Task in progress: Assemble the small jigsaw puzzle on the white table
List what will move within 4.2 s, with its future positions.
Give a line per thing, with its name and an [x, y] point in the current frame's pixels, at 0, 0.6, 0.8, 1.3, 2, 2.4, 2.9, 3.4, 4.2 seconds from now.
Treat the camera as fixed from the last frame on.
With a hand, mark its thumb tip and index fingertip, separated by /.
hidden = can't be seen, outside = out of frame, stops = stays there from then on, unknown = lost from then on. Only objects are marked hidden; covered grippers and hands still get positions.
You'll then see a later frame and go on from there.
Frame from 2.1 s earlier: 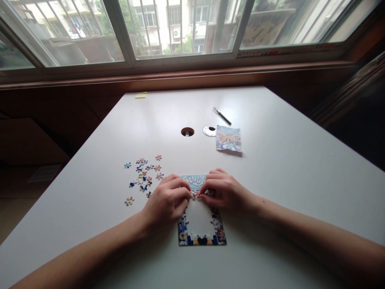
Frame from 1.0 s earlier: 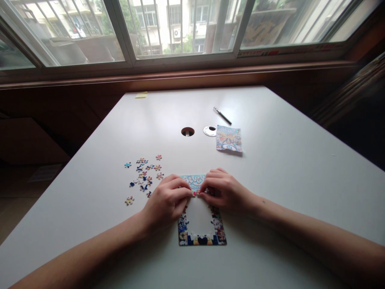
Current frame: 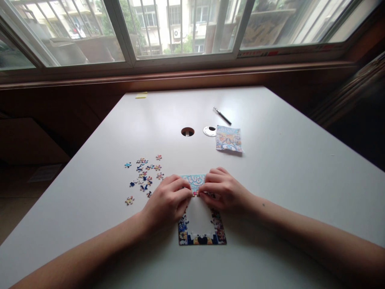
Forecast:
left hand: [190, 194]/[194, 199] [189, 195]/[197, 197] [186, 196]/[196, 197] [188, 195]/[197, 196] [119, 160]/[126, 163] [126, 164]/[132, 167] [120, 162]/[128, 163] [131, 164]/[138, 164] [142, 170]/[148, 168]
right hand: [202, 193]/[202, 196] [205, 194]/[200, 196] [207, 193]/[198, 192] [208, 191]/[198, 193] [218, 177]/[217, 176] [217, 177]/[218, 176] [214, 175]/[216, 176] stops

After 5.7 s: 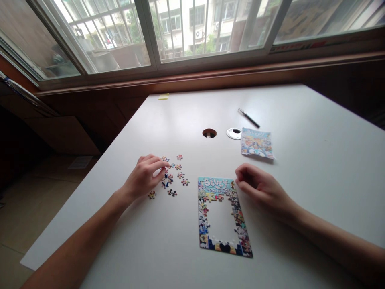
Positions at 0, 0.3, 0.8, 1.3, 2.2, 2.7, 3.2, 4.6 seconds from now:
yellow puzzle piece: [152, 195] [152, 195] [152, 195] [152, 195] [152, 195] [152, 195] [152, 195] [229, 183]
left hand: [165, 169]/[170, 169] [165, 169]/[169, 168] [165, 169]/[169, 169] [165, 169]/[169, 169] [164, 168]/[169, 167] [149, 160]/[157, 160] [145, 162]/[154, 165] [225, 189]/[232, 187]

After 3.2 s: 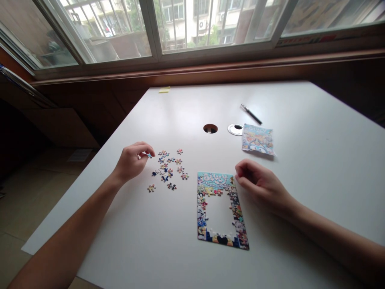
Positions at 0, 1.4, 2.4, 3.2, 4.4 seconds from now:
yellow puzzle piece: [152, 189] [231, 178] [230, 191] [227, 196] hidden
left hand: [145, 155]/[155, 159] [226, 184]/[233, 182] [223, 193]/[234, 193] [223, 196]/[226, 198] [225, 195]/[227, 196]
right hand: [237, 177]/[241, 179] [238, 181]/[237, 181] [231, 187]/[232, 190] [234, 186]/[229, 184] [232, 186]/[230, 187]

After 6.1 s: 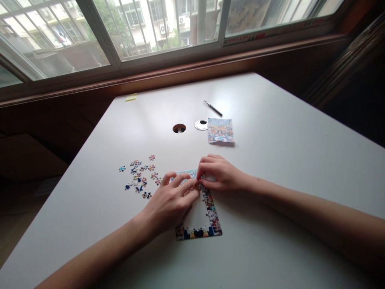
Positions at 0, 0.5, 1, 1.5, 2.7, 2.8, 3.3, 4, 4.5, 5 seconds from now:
tan multicolored puzzle piece: [137, 163] [137, 163] [137, 163] [137, 163] [137, 163] [137, 163] [137, 163] [132, 169] [129, 174] [127, 175]
left hand: [192, 196]/[198, 194] [192, 196]/[200, 191] [192, 196]/[199, 192] [192, 194]/[199, 190] [109, 169]/[110, 168] [115, 169]/[117, 168] [128, 175]/[135, 165] [129, 175]/[135, 172] [126, 174]/[133, 169] [127, 180]/[128, 175]
right hand: [202, 179]/[200, 180] [200, 180]/[200, 179] [200, 179]/[199, 178] [200, 179]/[199, 178] [201, 170]/[205, 171] stops

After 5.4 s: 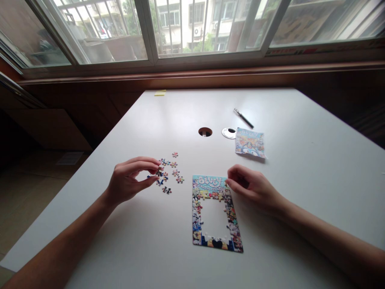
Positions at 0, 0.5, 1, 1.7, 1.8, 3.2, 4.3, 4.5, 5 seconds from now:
tan multicolored puzzle piece: [150, 166] [148, 166] [144, 170] stops
left hand: [157, 179]/[160, 170] [148, 170]/[150, 164] [143, 173]/[145, 172] [143, 162]/[145, 158] [143, 162]/[146, 158] [140, 158]/[141, 156] [143, 159]/[141, 153] [143, 159]/[138, 154] [143, 158]/[143, 152]

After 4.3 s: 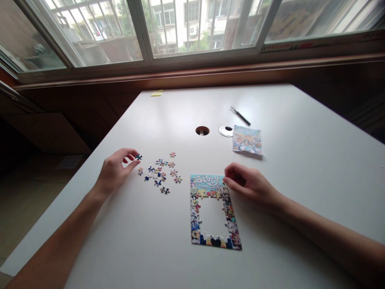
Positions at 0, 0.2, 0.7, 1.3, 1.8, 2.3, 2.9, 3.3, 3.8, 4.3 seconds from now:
light blue puzzle piece: [138, 157] [137, 158] [140, 156] [139, 158] [139, 158] [147, 162] stops
pink and orange puzzle piece: [173, 173] [173, 173] [173, 173] [173, 173] [173, 173] [173, 173] [173, 173] [173, 173] [171, 176] [208, 206]
left hand: [140, 160]/[138, 155] [141, 161]/[136, 156] [140, 160]/[140, 154] [142, 161]/[137, 157] [142, 161]/[137, 158] [144, 163]/[143, 161] [169, 180]/[175, 179] [170, 178]/[175, 172] [170, 177]/[172, 178] [207, 203]/[209, 204]

